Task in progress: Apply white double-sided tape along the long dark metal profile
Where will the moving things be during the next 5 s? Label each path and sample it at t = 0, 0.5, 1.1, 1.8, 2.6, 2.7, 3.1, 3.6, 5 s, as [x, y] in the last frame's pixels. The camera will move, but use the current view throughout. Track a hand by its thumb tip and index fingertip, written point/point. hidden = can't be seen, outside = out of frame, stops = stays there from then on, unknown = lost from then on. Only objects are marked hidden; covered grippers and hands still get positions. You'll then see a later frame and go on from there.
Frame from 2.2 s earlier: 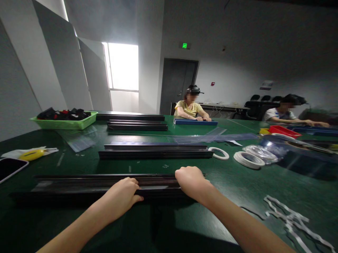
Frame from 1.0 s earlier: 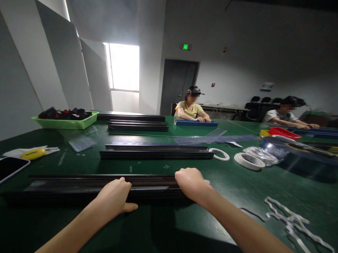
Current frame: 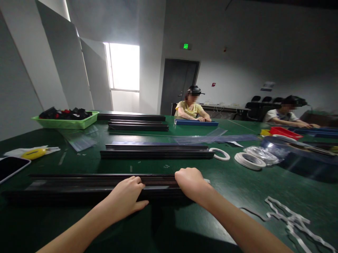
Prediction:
left hand: [147, 200]/[145, 191] [146, 199]/[144, 195] [147, 198]/[150, 191] [151, 198]/[151, 191] [141, 197]/[137, 199] [140, 197]/[136, 198] [143, 200]/[137, 190] [146, 203]/[141, 190] [151, 201]/[147, 188]

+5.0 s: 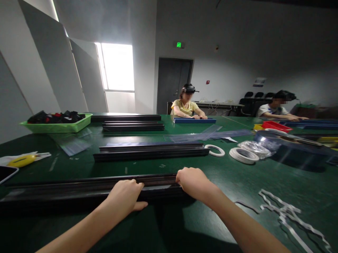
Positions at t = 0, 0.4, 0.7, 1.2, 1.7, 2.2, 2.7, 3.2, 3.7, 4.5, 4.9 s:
left hand: [146, 202]/[142, 189] [147, 201]/[140, 194] [151, 200]/[140, 193] [151, 199]/[147, 191] [151, 198]/[147, 196] [145, 200]/[142, 193] [150, 201]/[145, 190] [150, 201]/[152, 194] [149, 201]/[153, 195] [147, 201]/[136, 195] [147, 211]/[144, 192]

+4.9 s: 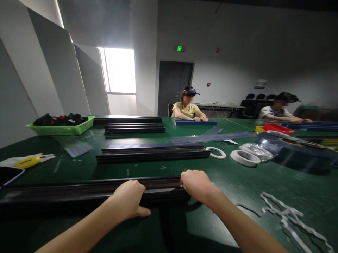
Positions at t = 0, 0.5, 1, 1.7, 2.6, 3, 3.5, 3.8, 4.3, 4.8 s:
left hand: [148, 212]/[145, 193] [151, 217]/[152, 184] [160, 217]/[150, 197] [162, 212]/[156, 193] [168, 202]/[167, 187] [168, 205]/[167, 189] [176, 212]/[171, 185] [185, 213]/[169, 194] [187, 211]/[180, 187] [192, 212]/[181, 189]
right hand: [188, 183]/[186, 186] [188, 183]/[186, 187] [189, 183]/[185, 186] [188, 184]/[185, 186] [185, 183]/[185, 186] [188, 179]/[188, 173] [190, 180]/[188, 180] stops

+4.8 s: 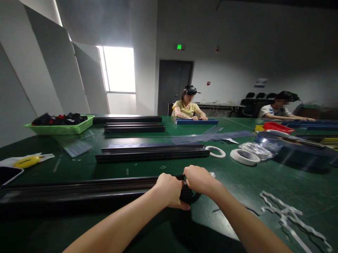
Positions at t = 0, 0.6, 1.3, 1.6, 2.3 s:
thin white tape roll: [212, 175] [213, 175] [185, 165] [173, 161] [169, 167]
left hand: [191, 211]/[180, 188] [191, 212]/[179, 190] [188, 203]/[181, 186] [177, 202]/[170, 190] [159, 204]/[152, 194]
right hand: [189, 179]/[188, 180] [190, 181]/[185, 177] [176, 164]/[170, 159] [176, 170]/[167, 170] [170, 176]/[170, 181]

